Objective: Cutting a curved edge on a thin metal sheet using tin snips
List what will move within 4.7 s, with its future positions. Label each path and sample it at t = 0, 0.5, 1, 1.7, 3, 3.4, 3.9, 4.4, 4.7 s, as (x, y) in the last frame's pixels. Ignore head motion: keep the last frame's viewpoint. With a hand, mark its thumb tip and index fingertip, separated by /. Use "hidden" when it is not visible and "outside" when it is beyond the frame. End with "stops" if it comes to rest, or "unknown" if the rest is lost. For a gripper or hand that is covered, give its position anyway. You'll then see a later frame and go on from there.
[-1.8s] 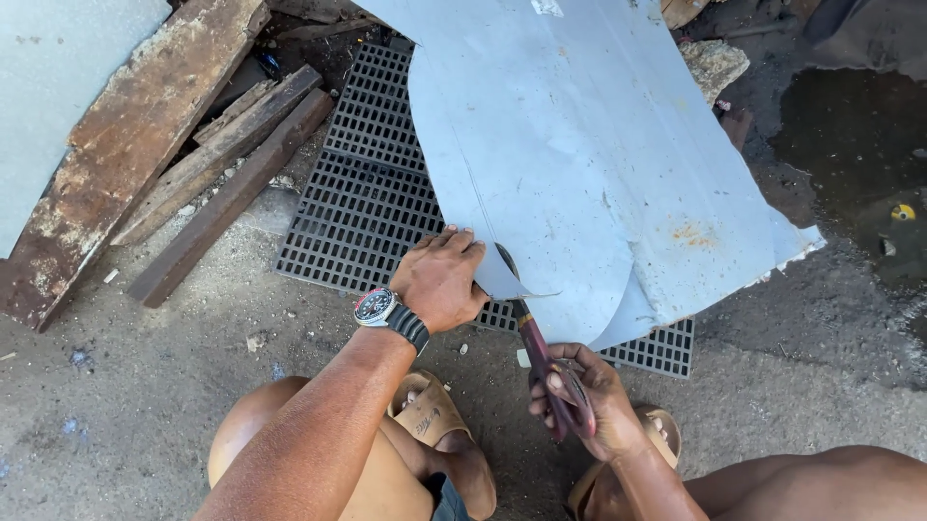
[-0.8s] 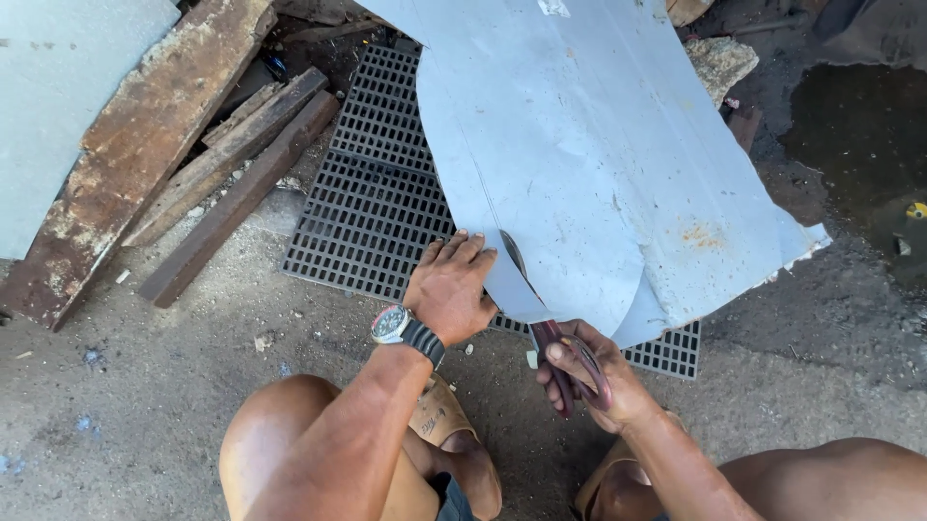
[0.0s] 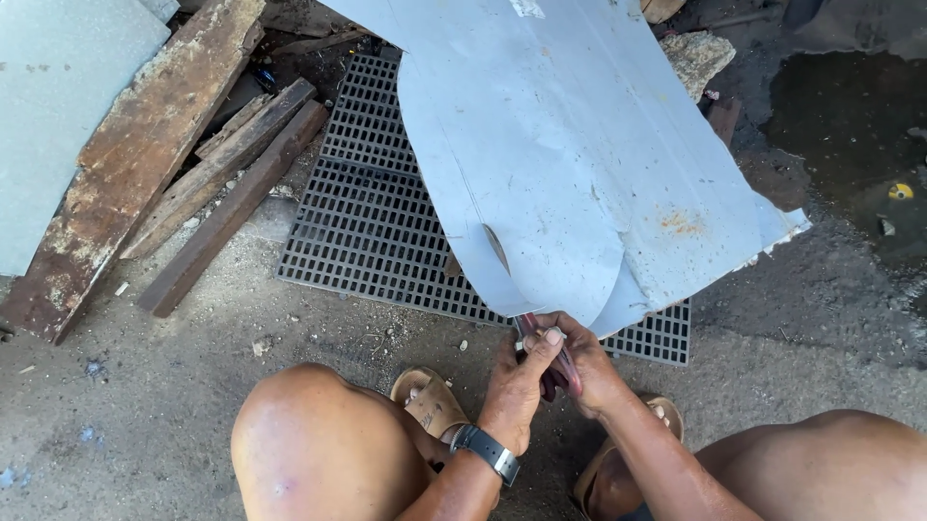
left hand: (553, 341)/(540, 326) (551, 340)/(538, 325) (550, 345)/(543, 329) (467, 341)/(427, 277) (474, 274)/(468, 244) (478, 273)/(470, 243) (491, 276)/(468, 244) (482, 280)/(475, 247) (485, 282)/(474, 248)
right hand: (539, 337)/(531, 326) (567, 330)/(547, 329) (564, 339)/(541, 329) (573, 330)/(540, 323) (547, 315)/(538, 317) (549, 321)/(534, 318) (544, 327)/(528, 323) (535, 324)/(530, 321) (543, 323)/(530, 321)

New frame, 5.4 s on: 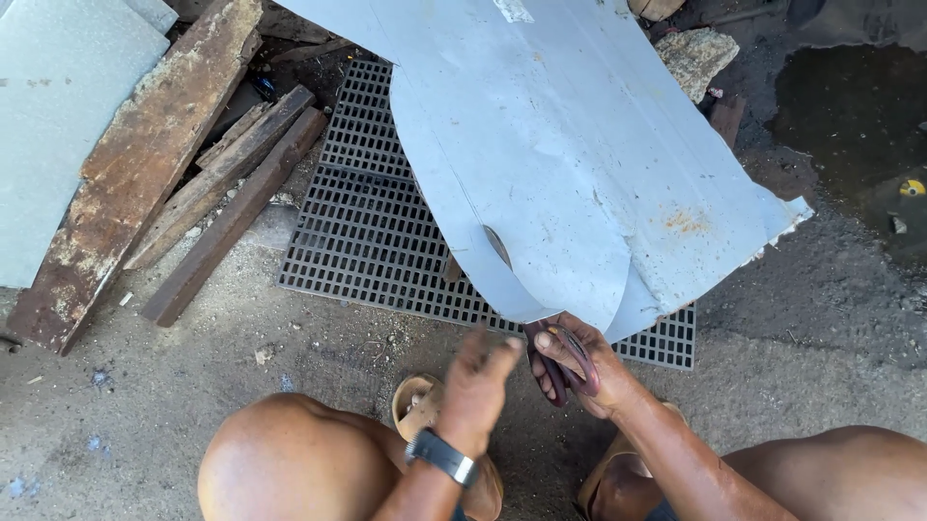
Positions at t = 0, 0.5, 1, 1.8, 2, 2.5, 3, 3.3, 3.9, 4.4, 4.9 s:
red-handled tin snips: (536, 331) (537, 330) (541, 329) (541, 333) (544, 336) (542, 340) (543, 346) (542, 348) (534, 375) (520, 368) (524, 371)
pale blue metal sheet with a curved edge: (568, 146) (565, 147) (571, 150) (573, 147) (573, 147) (573, 147) (573, 147) (569, 155) (568, 158) (562, 177) (560, 180)
left hand: (515, 341)/(479, 318) (469, 278)/(486, 284) (475, 282)/(481, 275) (585, 346)/(547, 310) (581, 347)/(544, 315) (577, 347)/(539, 318) (569, 358)/(535, 317) (568, 358)/(532, 317) (567, 389)/(532, 351) (521, 423)/(510, 384) (448, 365)/(449, 279)
right hand: (546, 337)/(537, 336) (546, 334)/(541, 336) (550, 334)/(545, 338) (551, 338)/(539, 331) (584, 325)/(578, 348) (596, 324)/(557, 315) (583, 335)/(549, 332) (572, 335)/(544, 355) (562, 373)/(530, 357) (531, 398)/(524, 367) (528, 400)/(523, 369)

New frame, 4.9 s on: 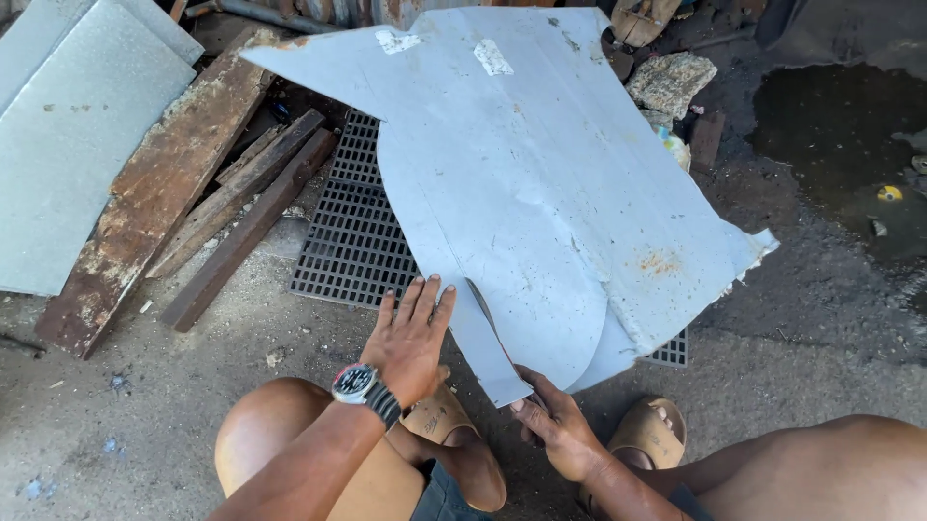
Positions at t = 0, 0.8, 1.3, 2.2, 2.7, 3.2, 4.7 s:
red-handled tin snips: (514, 373) (511, 364) (510, 349) (506, 344) (512, 344) (509, 340) (525, 347)
left hand: (443, 369)/(444, 287) (451, 329)/(442, 281) (451, 329)/(445, 285) (505, 390)/(511, 386) (541, 365)/(540, 364) (543, 370)/(538, 367) (445, 314)/(447, 260)
right hand: (517, 401)/(514, 372) (538, 399)/(515, 364) (525, 357)/(513, 358) (509, 368)/(506, 354) (535, 368)/(514, 351) (567, 345)/(522, 351) (571, 347)/(533, 360)

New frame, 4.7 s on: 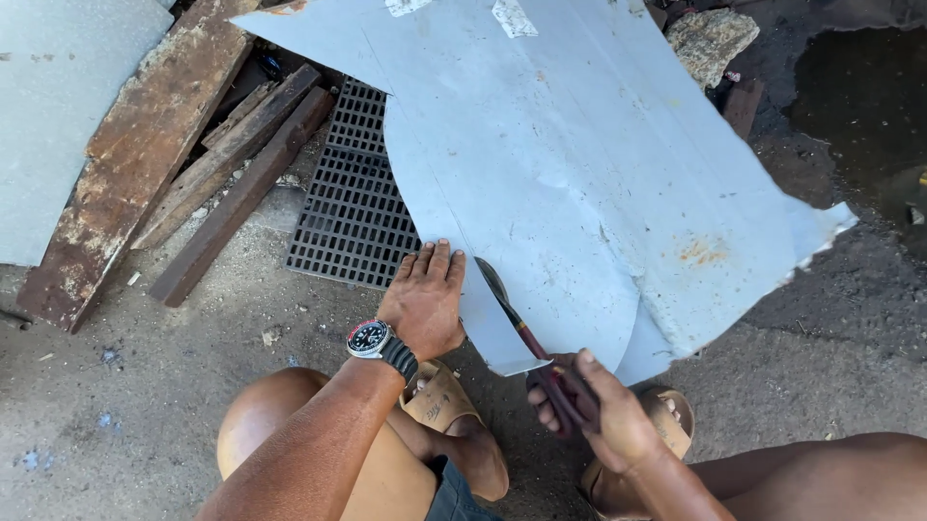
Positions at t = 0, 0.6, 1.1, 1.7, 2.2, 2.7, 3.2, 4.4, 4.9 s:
red-handled tin snips: (536, 352) (530, 358) (537, 352) (532, 349) (533, 338) (533, 331) (530, 346) (547, 348) (544, 332)
left hand: (449, 311)/(453, 251) (468, 309)/(454, 256) (462, 317)/(456, 256) (501, 382)/(499, 366) (568, 368)/(568, 370) (570, 381)/(554, 353) (505, 386)/(479, 351) (473, 310)/(465, 254) (482, 309)/(470, 259)
right hand: (587, 355)/(544, 365) (544, 377)/(536, 357) (530, 362)/(528, 356) (528, 361)/(523, 347) (547, 360)/(534, 341) (591, 348)/(547, 341) (548, 351)/(528, 343) (574, 371)/(552, 345) (552, 347)/(540, 339)

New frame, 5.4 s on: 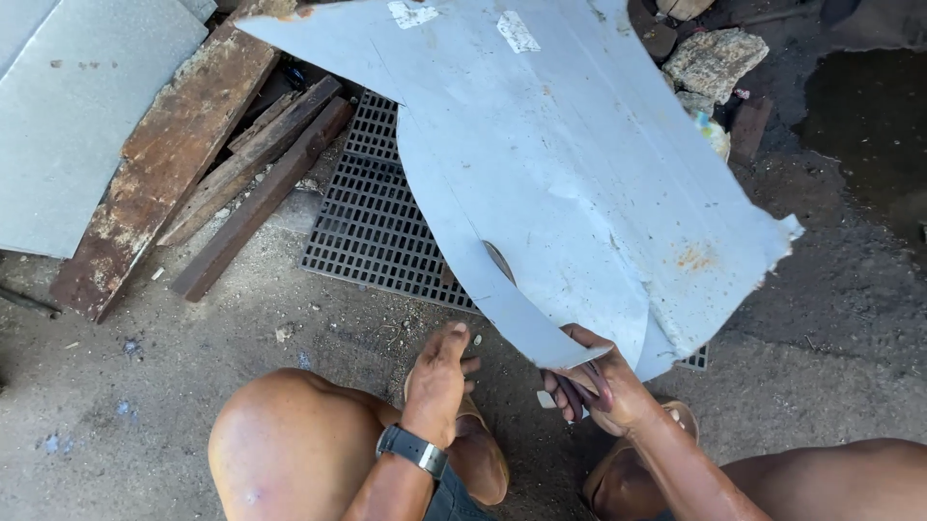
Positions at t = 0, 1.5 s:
red-handled tin snips: (571, 373) (515, 380)
pale blue metal sheet with a curved edge: (572, 178) (549, 192)
left hand: (457, 329)/(459, 321) (407, 257)/(400, 253)
right hand: (550, 355)/(545, 351) (522, 425)/(518, 388)

